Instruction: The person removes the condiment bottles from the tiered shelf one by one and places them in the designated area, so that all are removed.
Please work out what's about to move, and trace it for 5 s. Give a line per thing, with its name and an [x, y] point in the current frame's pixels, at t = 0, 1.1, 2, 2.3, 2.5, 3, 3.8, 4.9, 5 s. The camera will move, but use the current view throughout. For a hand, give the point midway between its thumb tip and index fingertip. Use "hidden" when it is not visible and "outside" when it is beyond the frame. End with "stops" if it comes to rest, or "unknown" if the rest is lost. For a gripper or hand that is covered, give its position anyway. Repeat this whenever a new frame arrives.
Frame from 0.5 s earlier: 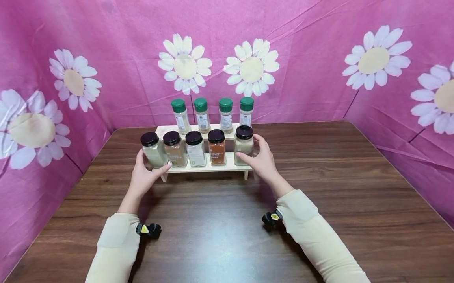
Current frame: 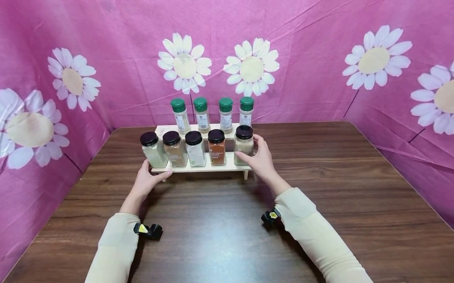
black-lidded jar of beige spice: [243, 145] [245, 148] [269, 150] [276, 150] [280, 148] [276, 142] [265, 132] stops
right hand: [248, 144] [248, 145] [274, 148] [281, 148] [284, 147] [280, 139] [269, 130] stops

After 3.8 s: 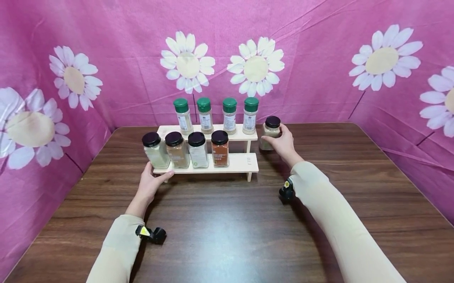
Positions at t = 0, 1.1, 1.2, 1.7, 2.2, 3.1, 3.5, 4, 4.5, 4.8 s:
right hand: [273, 131] [270, 130] [270, 130] [270, 129] [275, 127] [279, 135] [273, 140] [257, 148] [241, 150] [232, 151]

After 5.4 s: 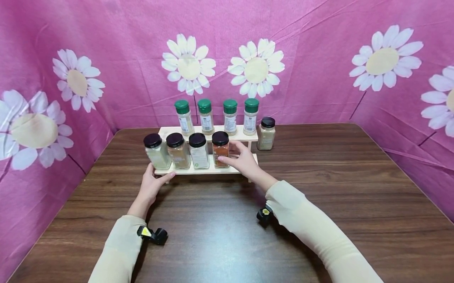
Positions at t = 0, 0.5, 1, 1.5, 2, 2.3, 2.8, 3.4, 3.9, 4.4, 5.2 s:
black-lidded jar of red spice: [221, 149] [221, 150] [226, 153] [238, 158] [259, 158] [273, 156] [289, 156] [294, 147] [294, 140] [291, 137] [292, 136]
right hand: [226, 150] [225, 149] [230, 152] [243, 157] [266, 158] [280, 156] [295, 156] [300, 145] [301, 137] [299, 134] [299, 134]

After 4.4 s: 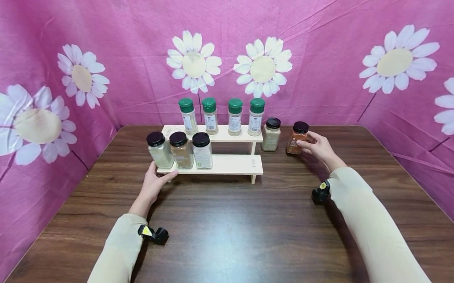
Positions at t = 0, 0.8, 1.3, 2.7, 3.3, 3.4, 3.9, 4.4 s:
right hand: [305, 136] [305, 135] [306, 135] [311, 137] [308, 143] [307, 145] [293, 150] [271, 152]

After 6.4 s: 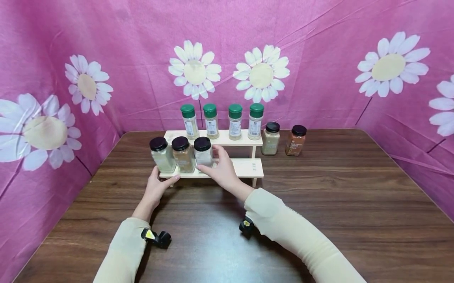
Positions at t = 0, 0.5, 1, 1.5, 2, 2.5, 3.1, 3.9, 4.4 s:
black-lidded jar of white spice: [204, 155] [204, 154] [204, 155] [207, 155] [212, 158] [230, 161] [262, 165] [291, 167] [305, 162]
right hand: [207, 156] [204, 154] [205, 153] [207, 153] [213, 156] [232, 159] [265, 165] [297, 166] [310, 161]

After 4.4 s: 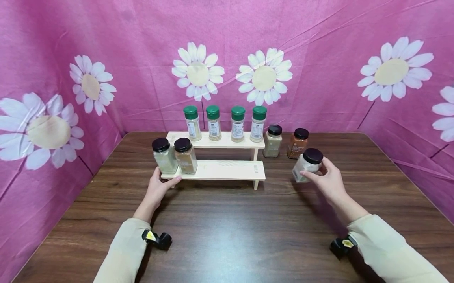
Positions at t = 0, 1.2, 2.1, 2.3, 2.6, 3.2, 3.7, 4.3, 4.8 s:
black-lidded jar of white spice: [307, 165] [323, 148] stops
right hand: [313, 164] [328, 147] [332, 143] [331, 143] [330, 144] [331, 142] [339, 141] [340, 148] [334, 152]

